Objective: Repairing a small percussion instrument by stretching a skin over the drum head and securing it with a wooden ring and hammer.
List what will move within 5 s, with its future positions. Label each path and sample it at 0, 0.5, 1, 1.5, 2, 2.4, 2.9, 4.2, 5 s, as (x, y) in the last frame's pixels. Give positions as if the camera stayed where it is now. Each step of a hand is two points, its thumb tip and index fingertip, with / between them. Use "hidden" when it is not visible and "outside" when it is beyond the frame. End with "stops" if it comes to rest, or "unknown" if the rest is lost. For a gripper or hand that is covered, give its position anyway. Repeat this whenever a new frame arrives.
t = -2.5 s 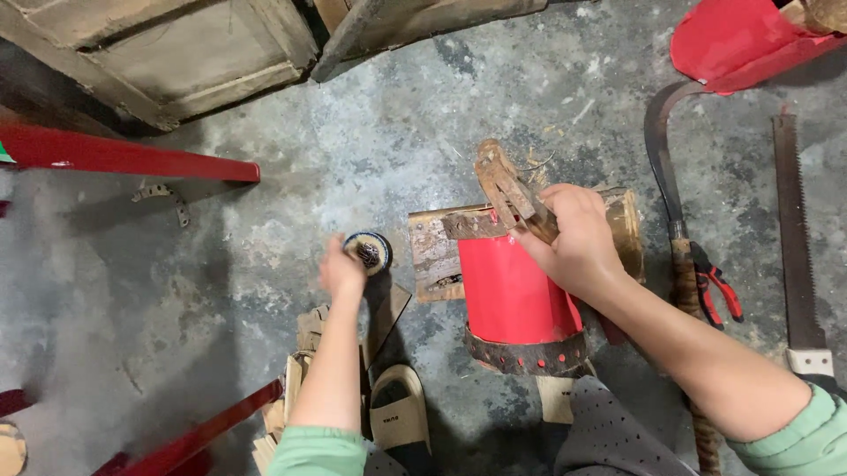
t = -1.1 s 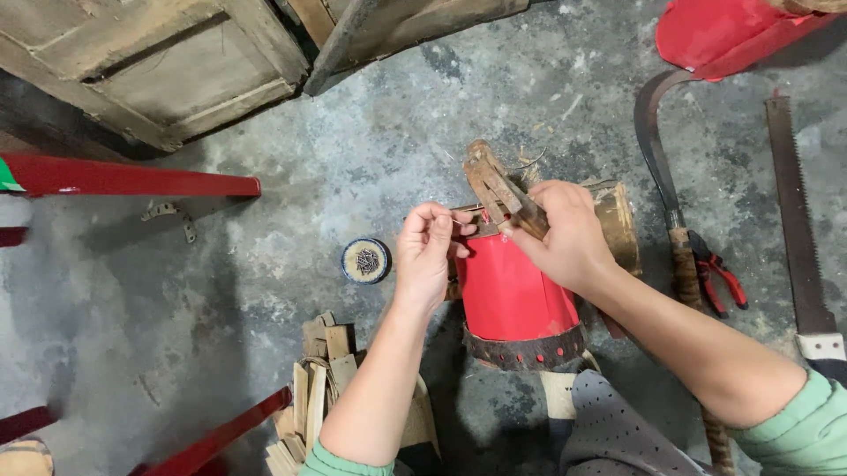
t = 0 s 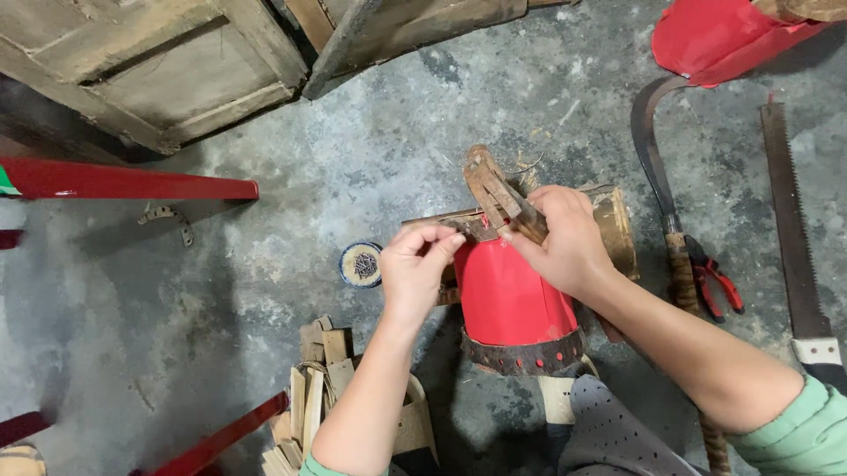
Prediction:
rusty claw hammer: (503, 197) (503, 197) (506, 196) (506, 196) (514, 195) (573, 214) (556, 265) stops
left hand: (460, 236)/(452, 232) (484, 234)/(477, 208) (489, 226)/(484, 202) (492, 226)/(473, 214) (501, 228)/(497, 226) stops
right hand: (510, 240)/(534, 217) (509, 241)/(533, 216) (507, 238)/(534, 214) (510, 239)/(537, 215) (518, 238)/(545, 211) (555, 257)/(562, 213) (572, 309)/(590, 276) (570, 303)/(585, 266) (569, 301)/(583, 265)

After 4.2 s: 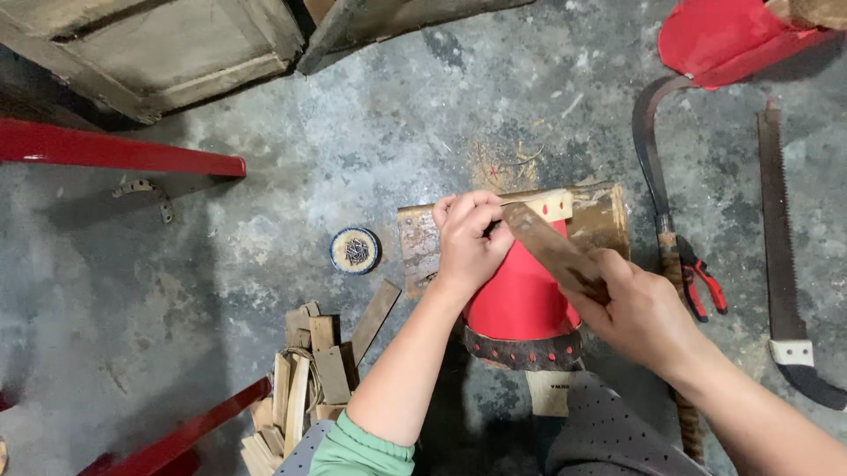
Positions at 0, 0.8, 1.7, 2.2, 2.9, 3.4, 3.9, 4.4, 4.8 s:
red drum with studded rims: (519, 287) (519, 288) (522, 290) (523, 288) (522, 283) (528, 281) (520, 285) (504, 277) (498, 275)
rusty claw hammer: (557, 254) (558, 256) (559, 261) (606, 253) (655, 226) (605, 192) (568, 190) (525, 195) (523, 192)
left hand: (510, 217)/(504, 221) (511, 218)/(507, 220) (516, 230)/(512, 217) (521, 235)/(510, 216) (333, 236)/(323, 232) (463, 227)/(444, 221) (444, 209)/(484, 216) (447, 209)/(465, 218) (391, 229)/(393, 232)
right hand: (575, 298)/(591, 262) (573, 296)/(589, 261) (579, 303)/(600, 271) (589, 292)/(588, 248) (616, 259)/(615, 237) (574, 229)/(580, 203) (544, 235)/(567, 208) (516, 242)/(542, 217) (512, 238)/(541, 213)

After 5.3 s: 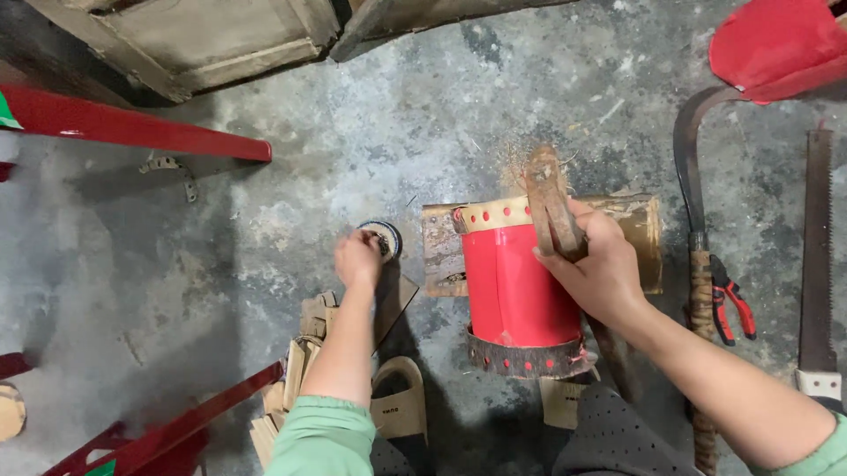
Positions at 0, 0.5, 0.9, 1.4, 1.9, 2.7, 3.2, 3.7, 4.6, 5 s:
red drum with studded rims: (519, 287) (519, 285) (521, 286) (520, 284) (525, 285) (535, 289) stops
rusty claw hammer: (555, 205) (557, 205) (556, 206) (557, 204) (556, 204) (557, 204) (557, 202) (557, 203) (560, 205) (640, 220)
left hand: (372, 238)/(370, 238) (380, 247)/(375, 246) (376, 248)/(372, 249) (446, 195)/(444, 185) (452, 196)/(455, 187) (490, 217)/(497, 216) (509, 215)/(522, 196) (521, 213)/(515, 188) (525, 212)/(521, 208) (525, 215)/(521, 214)
right hand: (529, 253)/(565, 228) (531, 250)/(566, 229) (534, 252)/(567, 227) (534, 250)/(571, 227) (535, 250)/(570, 230) (539, 252)/(573, 230) (540, 253)/(573, 232) (542, 252)/(574, 233) (544, 253)/(578, 233) (612, 254)/(621, 214)

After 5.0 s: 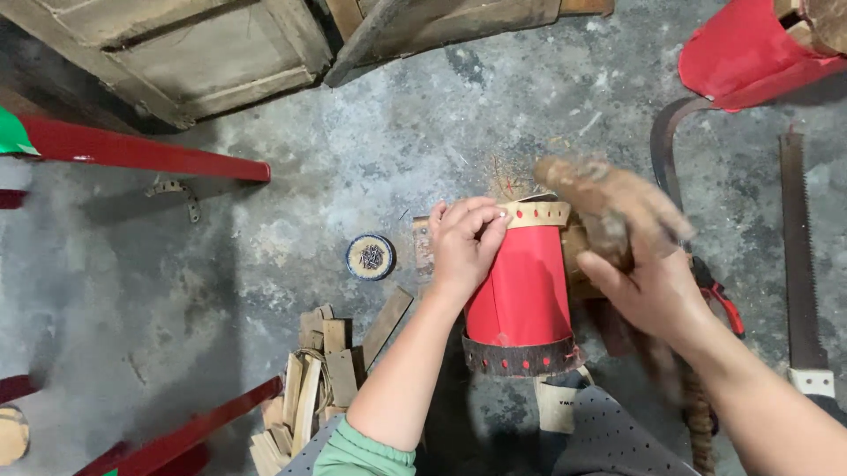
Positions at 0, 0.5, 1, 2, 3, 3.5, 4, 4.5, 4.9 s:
rusty claw hammer: (609, 218) (565, 246) (560, 245) (567, 243) (745, 353) (720, 338) (568, 224) stops
left hand: (507, 219)/(503, 219) (503, 222)/(506, 219) (502, 222)/(504, 222) (504, 216)/(505, 224) (508, 206)/(508, 213) (510, 212)/(524, 207) (513, 219)/(514, 217) (506, 220)/(509, 213) (505, 220)/(507, 215)
right hand: (586, 251)/(592, 213) (570, 291)/(596, 266) (567, 286)/(581, 248) (569, 290)/(576, 237) (697, 396)/(726, 360) (680, 378)/(701, 315) (563, 261)/(589, 235) (564, 275)/(588, 246) (559, 270)/(588, 249)

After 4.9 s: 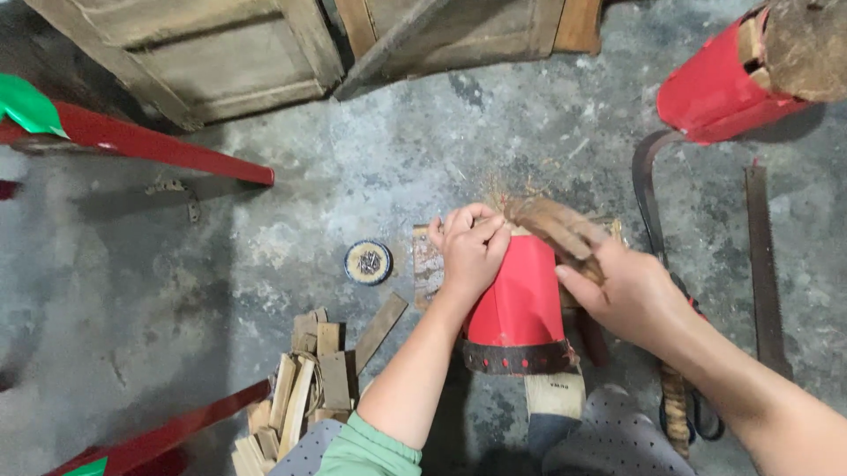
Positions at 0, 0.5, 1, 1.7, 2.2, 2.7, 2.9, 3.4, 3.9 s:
right hand: (554, 273)/(580, 256) (546, 271)/(571, 250) (549, 275)/(573, 251) (541, 274)/(563, 241) (544, 277)/(566, 243) (552, 282)/(575, 253) (556, 283)/(579, 257) (550, 280)/(574, 256) (562, 284)/(570, 240)

